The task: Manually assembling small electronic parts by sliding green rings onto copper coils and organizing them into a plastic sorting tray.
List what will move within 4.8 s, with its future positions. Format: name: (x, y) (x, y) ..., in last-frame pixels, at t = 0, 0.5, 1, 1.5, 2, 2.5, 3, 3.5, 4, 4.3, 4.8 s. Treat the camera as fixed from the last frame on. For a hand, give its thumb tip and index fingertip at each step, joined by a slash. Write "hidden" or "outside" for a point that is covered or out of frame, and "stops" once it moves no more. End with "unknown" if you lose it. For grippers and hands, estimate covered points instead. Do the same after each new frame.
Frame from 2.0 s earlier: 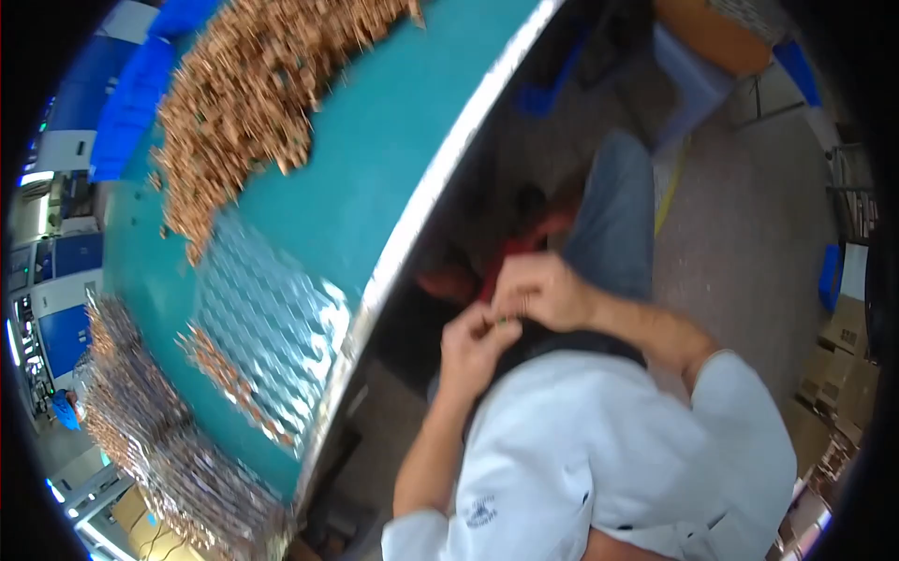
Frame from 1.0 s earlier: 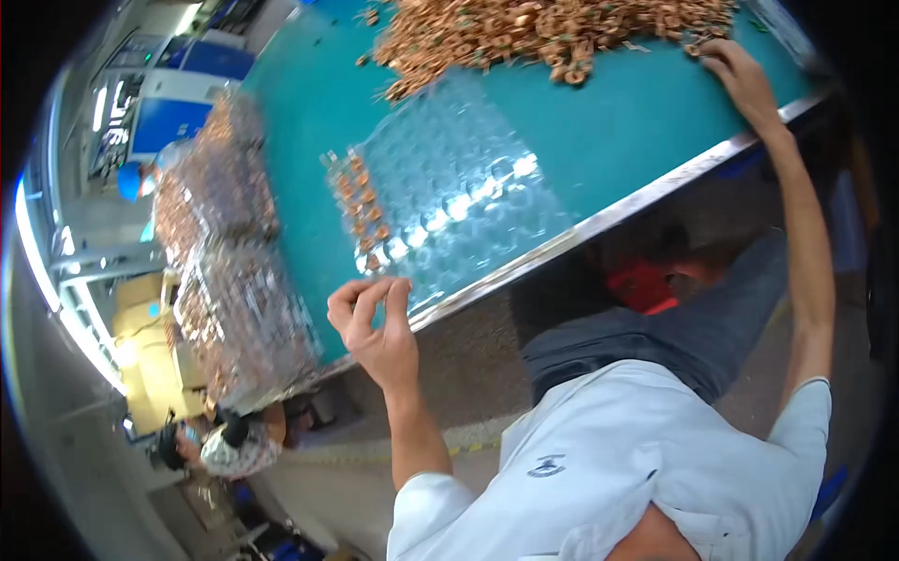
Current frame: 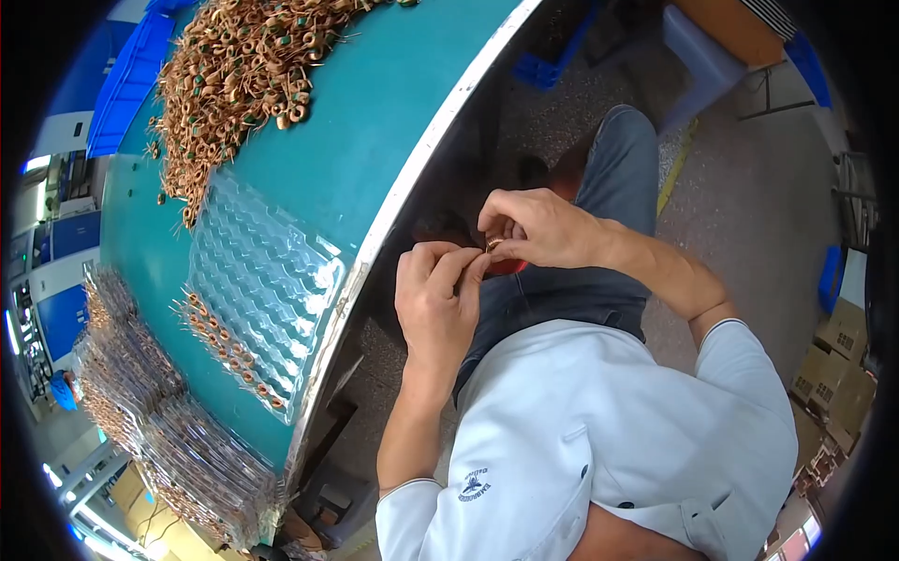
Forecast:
copper coil with green ring: (493, 245) (507, 274) (507, 258) (505, 257) (521, 264) (509, 271) (509, 264) (507, 255) (509, 251) (517, 255) (519, 241)
left hand: (481, 260)/(475, 251) (486, 260)/(485, 257) (476, 255)/(476, 242) (493, 276)/(489, 275) (489, 261)/(493, 259) (489, 255)/(494, 260) (495, 258)/(496, 252) (488, 251)/(487, 248) (489, 254)/(485, 257) (499, 252)/(494, 254) (504, 251)/(490, 238)
right hand: (491, 251)/(492, 226) (514, 279)/(515, 259) (514, 262)/(513, 248) (510, 263)/(513, 246) (527, 274)/(527, 257) (517, 280)/(518, 265) (514, 270)/(517, 262) (510, 267)/(511, 254) (507, 257)/(511, 249) (514, 268)/(520, 255) (515, 252)/(519, 239)

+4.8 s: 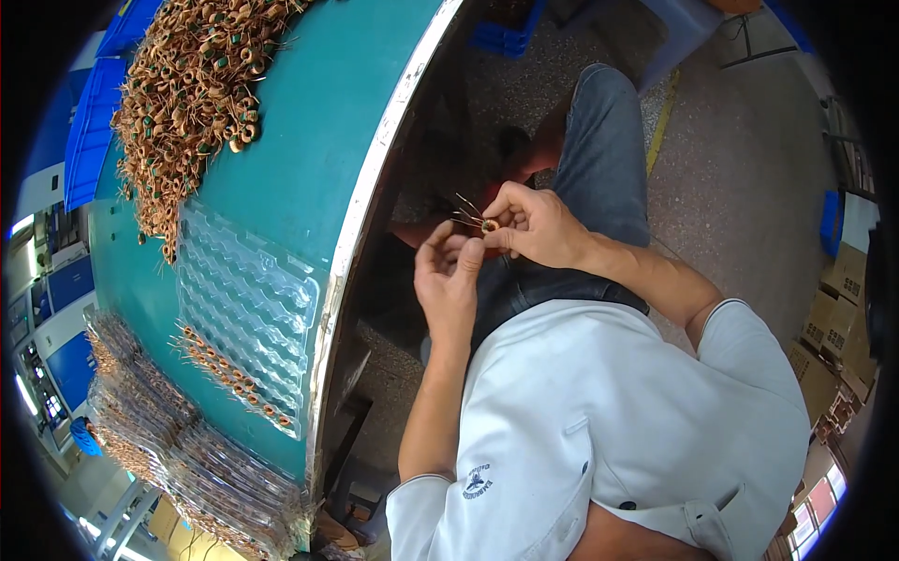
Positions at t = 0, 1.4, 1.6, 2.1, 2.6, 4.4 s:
copper coil with green ring: (490, 226) (459, 249) (458, 250) (397, 355) (252, 420) (265, 395)
copper coil with green ring: hidden hidden hidden hidden (283, 4) (478, 231)
left hand: (474, 239)/(458, 227) (452, 256)/(455, 246) (451, 257)/(454, 251) (375, 374)/(361, 360) (239, 443)/(236, 444) (461, 239)/(477, 231)
right hand: (487, 239)/(491, 223) (465, 231)/(459, 225) (450, 251)/(457, 252) (299, 134)/(291, 113) (285, 8)/outside (479, 241)/(469, 227)

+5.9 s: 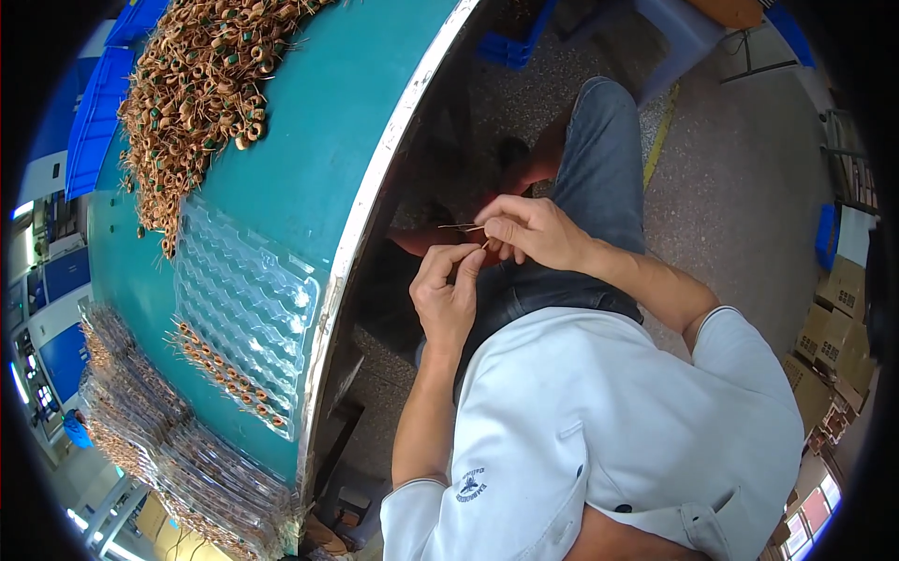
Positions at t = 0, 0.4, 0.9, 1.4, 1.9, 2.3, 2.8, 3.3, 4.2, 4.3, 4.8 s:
copper coil with green ring: (490, 233) (494, 241) (502, 224) (479, 260) (483, 266) (467, 310) (295, 416) (269, 408) (277, 407) stops
copper coil with green ring: hidden hidden hidden hidden hidden hidden hidden outside (471, 251) (471, 237) (472, 237)
left hand: (479, 252)/(473, 247) (476, 248)/(471, 246) (482, 235)/(472, 220) (493, 264)/(488, 246) (499, 266)/(495, 255) (473, 313)/(472, 300) (284, 435)/(281, 440) (244, 424)/(246, 423) (457, 264)/(470, 259) (458, 269)/(470, 264) (464, 251)/(463, 258)
right hand: (490, 223)/(483, 226) (496, 253)/(495, 236) (499, 231)/(497, 218) (487, 230)/(482, 227) (484, 243)/(492, 242) (533, 73)/(536, 80) outside (339, 8)/outside (478, 267)/(472, 240) (480, 249)/(473, 228) (473, 247)/(468, 228)

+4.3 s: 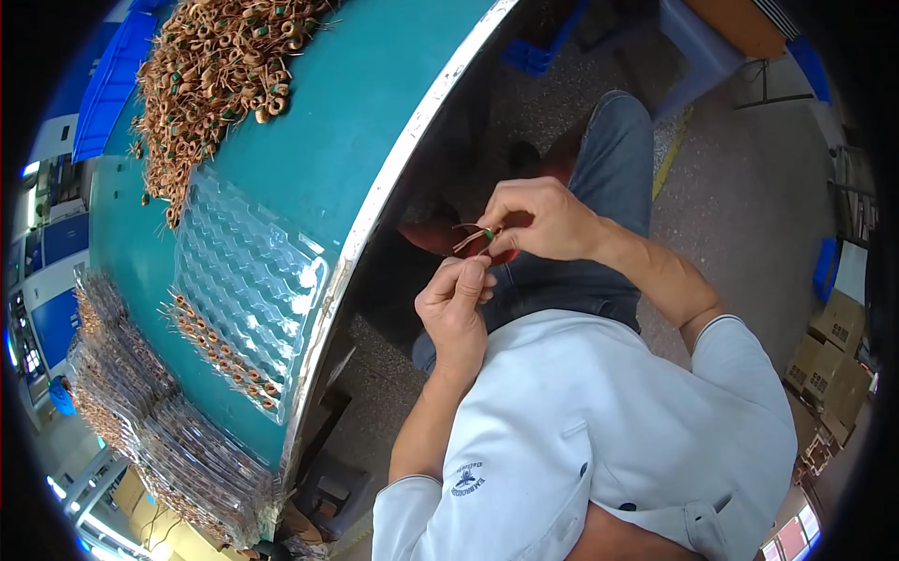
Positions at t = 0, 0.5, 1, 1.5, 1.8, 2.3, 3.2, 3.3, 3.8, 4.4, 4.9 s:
copper coil with green ring: (489, 233) (489, 234) (507, 247) (510, 216) (511, 219) (525, 236) (504, 242) (489, 250) (498, 264) (469, 290) (194, 369)
left hand: (475, 262)/(486, 259) (480, 246)/(478, 253) (481, 246)/(479, 235) (463, 231)/(461, 213) (498, 241)/(480, 216) (502, 239)/(498, 231) (493, 242)/(497, 230) (488, 245)/(492, 231) (508, 271)/(503, 260) (478, 301)/(472, 294) (202, 375)/(193, 381)
right hand: (496, 245)/(492, 224) (489, 243)/(486, 224) (508, 260)/(502, 244) (507, 229)/(508, 213) (513, 210)/(510, 207) (523, 250)/(523, 234) (496, 254)/(488, 233) (501, 264)/(491, 242) (499, 247)/(501, 241) (468, 269)/(473, 264) outside

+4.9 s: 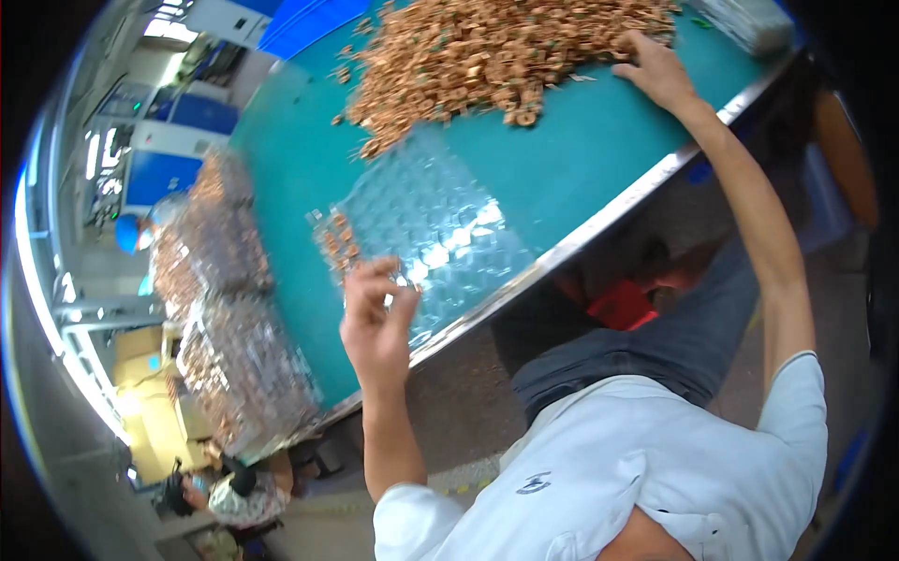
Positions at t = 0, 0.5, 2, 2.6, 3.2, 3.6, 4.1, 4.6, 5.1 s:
copper coil with green ring: (400, 282) (345, 213) (352, 216) stops
copper coil with green ring: hidden (619, 43) (661, 292) (652, 303) (648, 306) (639, 306) (643, 314) (647, 311) (630, 321)
left hand: (409, 290)/(400, 290) (335, 203)/(329, 204) (646, 288)/(634, 263) (639, 300)/(640, 301) (635, 298)/(632, 286) (639, 309)/(638, 302) (641, 308)/(636, 305) (654, 306)/(651, 298) (650, 331)/(648, 329)
right hand: (617, 60)/(624, 43) (617, 46)/(620, 41) (669, 299)/(670, 289) (657, 311)/(663, 298) (659, 304)/(657, 298) (650, 303)/(644, 304) (646, 322)/(650, 310) (650, 315)/(659, 300) (650, 314)/(646, 306)

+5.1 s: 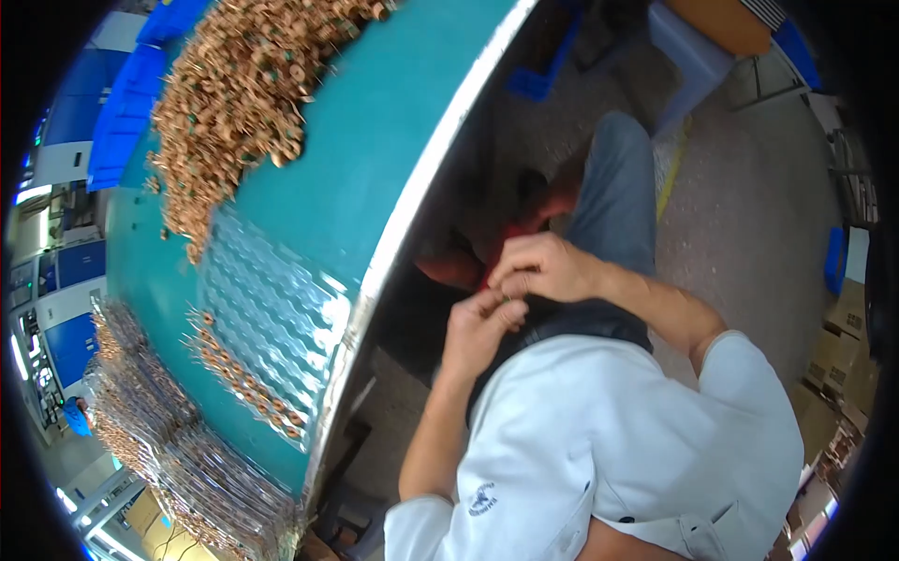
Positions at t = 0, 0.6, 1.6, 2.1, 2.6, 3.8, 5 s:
copper coil with green ring: (501, 296) (503, 312) (199, 347) (212, 326) stops
copper coil with green ring: hidden hidden (311, 30) (419, 83) (438, 105) (529, 280) (523, 270)
left hand: (522, 304)/(521, 299) (504, 322)/(512, 312) (190, 350)/(187, 355) (203, 324)/(196, 323) (412, 296)/(405, 276) (486, 271)/(482, 276) (500, 264)/(498, 264)
right hand: (508, 289)/(500, 281) (482, 242)/(499, 241) (323, 31)/(321, 20) (391, 29)/(377, 26) (448, 109)/(432, 88) (530, 290)/(527, 263) (528, 275)/(526, 260)

